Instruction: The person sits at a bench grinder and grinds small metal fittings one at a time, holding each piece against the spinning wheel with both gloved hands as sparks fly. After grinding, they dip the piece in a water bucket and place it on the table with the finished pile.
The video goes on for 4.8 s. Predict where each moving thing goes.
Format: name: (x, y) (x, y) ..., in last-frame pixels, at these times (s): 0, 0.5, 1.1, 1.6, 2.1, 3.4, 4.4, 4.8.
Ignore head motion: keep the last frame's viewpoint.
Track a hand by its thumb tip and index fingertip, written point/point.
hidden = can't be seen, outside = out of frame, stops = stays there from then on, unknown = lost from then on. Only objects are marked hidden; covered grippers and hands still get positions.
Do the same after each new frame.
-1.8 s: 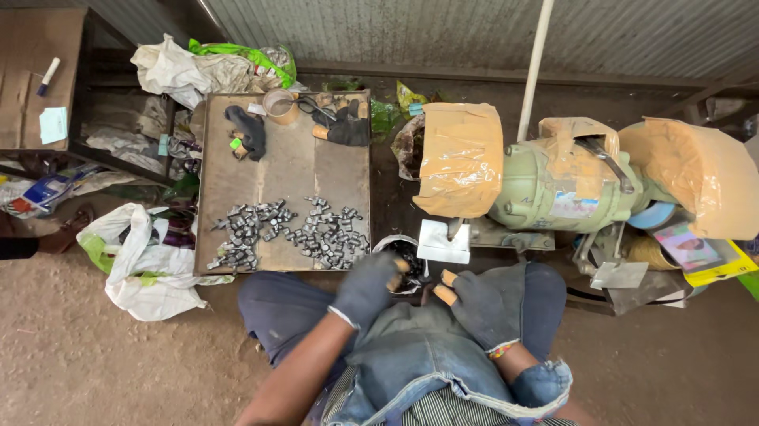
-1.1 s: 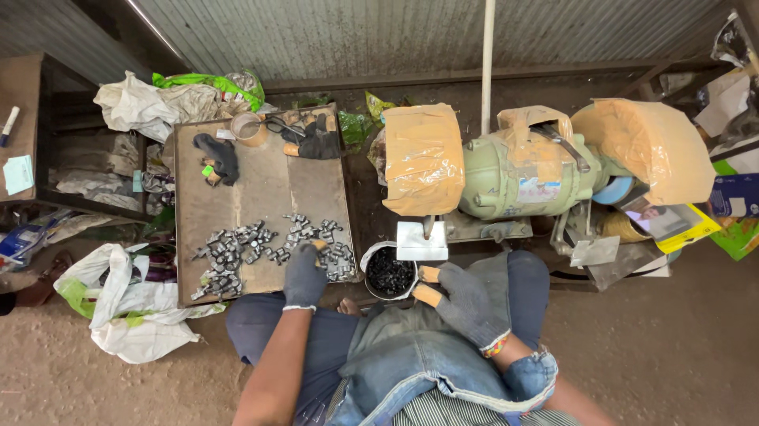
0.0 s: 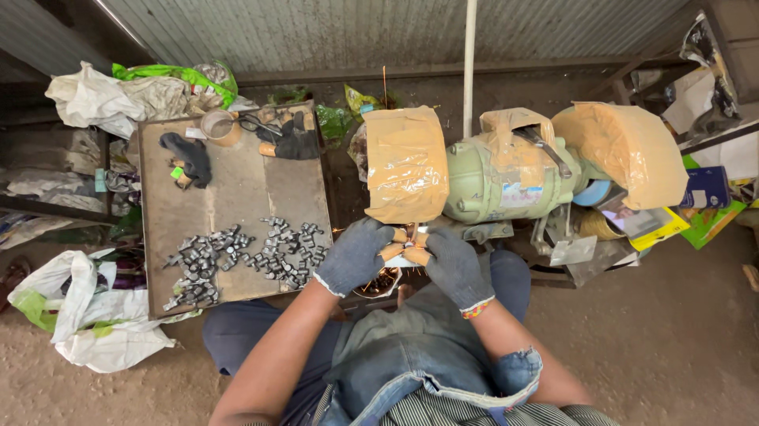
small metal fitting: (409, 244) (387, 245) hidden hidden hidden hidden hidden hidden
small metal fitting: hidden hidden hidden (386, 296) (414, 237) (401, 313) hidden hidden
left hand: (398, 252)/(396, 240) (379, 253)/(376, 242) (305, 272)/(294, 255) (379, 295)/(378, 269) (405, 244)/(402, 231) (390, 321)/(385, 303) (339, 321)/(331, 302) (305, 292)/(303, 278)
right hand: (408, 255)/(414, 237) (391, 249)/(406, 234) (399, 302)/(401, 289) (390, 312)/(388, 287) (413, 250)/(417, 235) (405, 325)/(405, 299) (388, 316)/(392, 297) (395, 323)/(403, 304)

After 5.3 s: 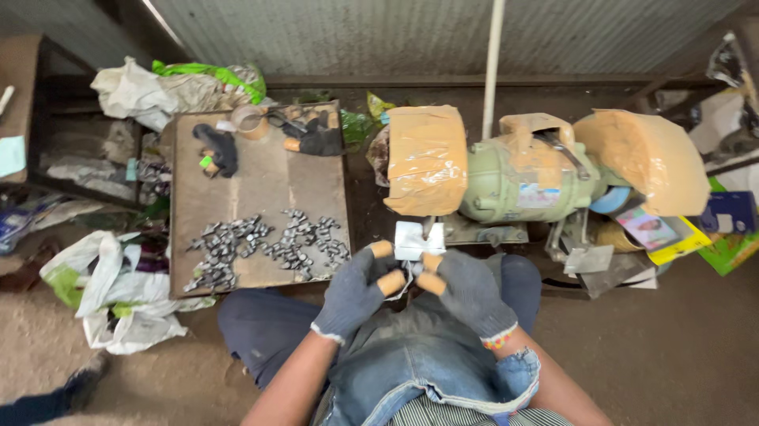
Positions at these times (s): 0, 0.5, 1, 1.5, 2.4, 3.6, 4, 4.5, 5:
small metal fitting: (409, 267) (436, 229) (413, 229) hidden hidden hidden hidden hidden hidden
small metal fitting: hidden hidden hidden hidden hidden hidden hidden (356, 258) (420, 242)
left hand: (402, 283)/(393, 252) (424, 235)/(422, 224) (403, 236)/(401, 224) (356, 277)/(361, 263) (401, 257)/(387, 231) (403, 244)/(400, 236) (355, 257)/(352, 242) (360, 258)/(354, 243) (413, 256)/(403, 234)
right hand: (420, 282)/(420, 265) (436, 241)/(440, 226) (413, 237)/(423, 224) (408, 286)/(414, 274) (423, 253)/(432, 237) (413, 239)/(428, 229) (418, 288)/(423, 275) (407, 291)/(411, 266) (425, 258)/(430, 240)

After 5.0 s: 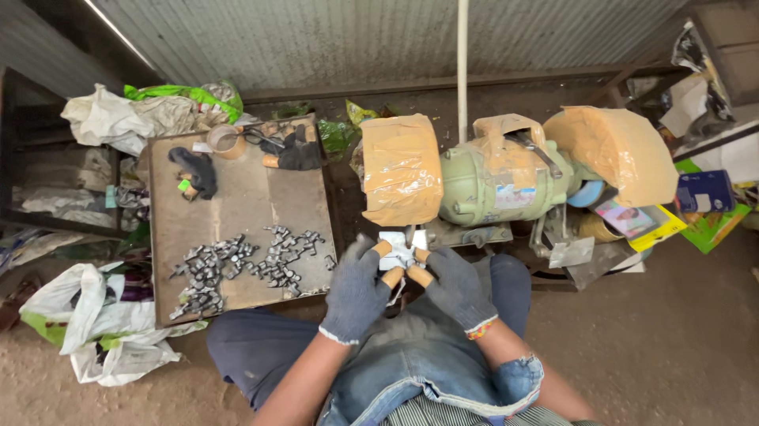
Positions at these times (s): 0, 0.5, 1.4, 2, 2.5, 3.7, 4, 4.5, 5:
small metal fitting: (404, 258) (410, 242) (404, 238) (404, 301) (408, 256) (402, 275) hidden hidden hidden
small metal fitting: (330, 263) (330, 263) (330, 263) (330, 263) (330, 263) (330, 263) (349, 271) (384, 286) (411, 249)
left hand: (399, 273)/(387, 251) (400, 246)/(396, 234) (383, 248)/(396, 234) (384, 319)/(387, 303) (400, 272)/(393, 247) (396, 287)/(391, 277) (354, 266)/(320, 249) (387, 298)/(377, 262) (404, 253)/(393, 235)
right hand: (412, 273)/(415, 254) (415, 254)/(419, 239) (408, 246)/(409, 231) (408, 307)/(407, 283) (418, 272)/(420, 257) (407, 281)/(415, 261) (398, 302)/(405, 287) (402, 308)/(401, 277) (418, 259)/(422, 245)

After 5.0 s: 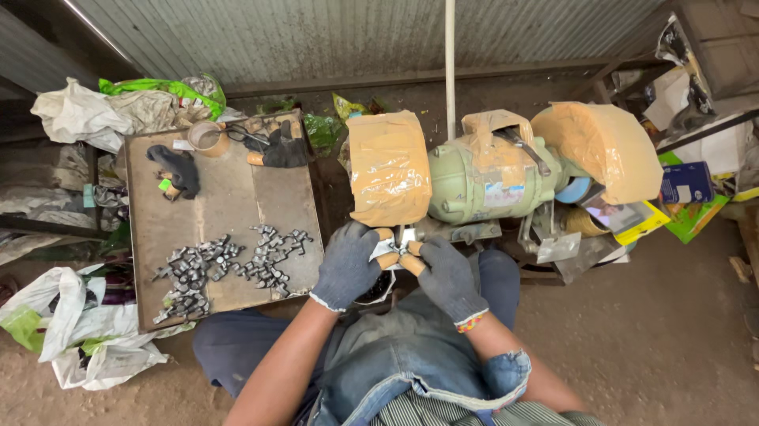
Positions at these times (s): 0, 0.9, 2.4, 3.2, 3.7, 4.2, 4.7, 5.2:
small metal fitting: hidden hidden (395, 243) (389, 288) hidden hidden hidden hidden
small metal fitting: hidden hidden (293, 245) (293, 245) (341, 249) (394, 253) (393, 241) (391, 264)
left hand: (391, 256)/(380, 239) (373, 265)/(369, 253) (384, 249)/(382, 236) (380, 299)/(376, 284) (312, 256)/(303, 240) (388, 260)/(380, 237) (381, 249)/(379, 237) (381, 279)/(373, 272)
right hand: (405, 262)/(410, 247) (388, 259)/(399, 246) (394, 254)/(398, 236) (394, 292)/(401, 278) (391, 310)/(390, 288) (399, 266)/(405, 250) (392, 252)/(395, 235) (390, 276)/(403, 268)

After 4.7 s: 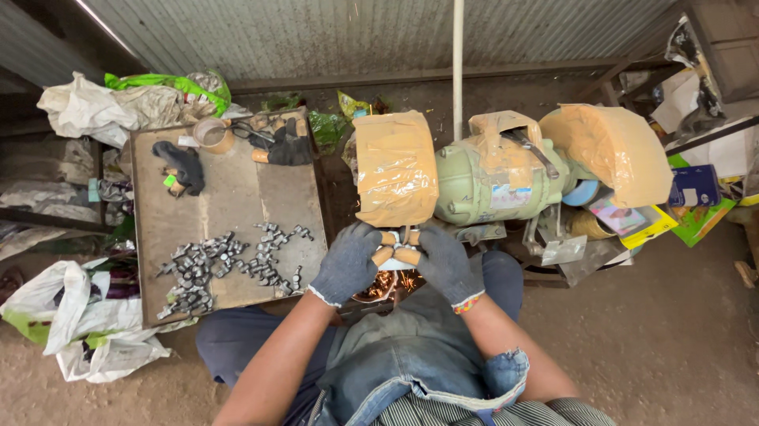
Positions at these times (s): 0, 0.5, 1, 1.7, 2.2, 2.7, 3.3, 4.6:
small metal fitting: (400, 244) (397, 267) hidden hidden hidden hidden hidden hidden
small metal fitting: (302, 233) (302, 233) (342, 242) (402, 255) (401, 245) (397, 246) hidden hidden
small metal fitting: hidden hidden hidden (293, 281) (293, 281) (293, 281) (293, 281) (398, 245)
left hand: (388, 252)/(386, 240) (387, 282)/(379, 275) (306, 242)/(314, 227) (393, 265)/(386, 241) (393, 252)/(390, 239) (380, 255)/(378, 244) (342, 291)/(333, 270) (389, 252)/(383, 242)
right hand: (399, 255)/(402, 238) (396, 280)/(409, 271) (400, 310)/(405, 296) (410, 269)/(417, 249) (400, 258)/(406, 242) (393, 259)/(402, 243) (404, 301)/(412, 287) (400, 255)/(406, 240)

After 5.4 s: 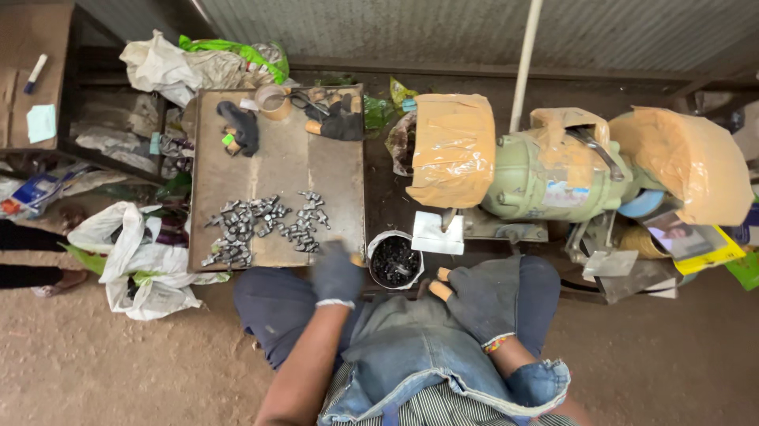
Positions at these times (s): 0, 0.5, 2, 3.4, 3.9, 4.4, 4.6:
small metal fitting: hidden (398, 255) (430, 263) hidden hidden hidden hidden
left hand: (358, 252)/(340, 241) (399, 255)/(398, 246) (419, 270)/(419, 260) (431, 232)/(430, 220) (421, 240)/(418, 229) (322, 230)/(305, 216) (322, 232)/(311, 217)
right hand: (434, 287)/(442, 277) (422, 290)/(431, 256) (440, 268)/(448, 254) (440, 234)/(447, 218) (432, 236)/(448, 224) (433, 286)/(440, 280) (430, 291)/(430, 279)

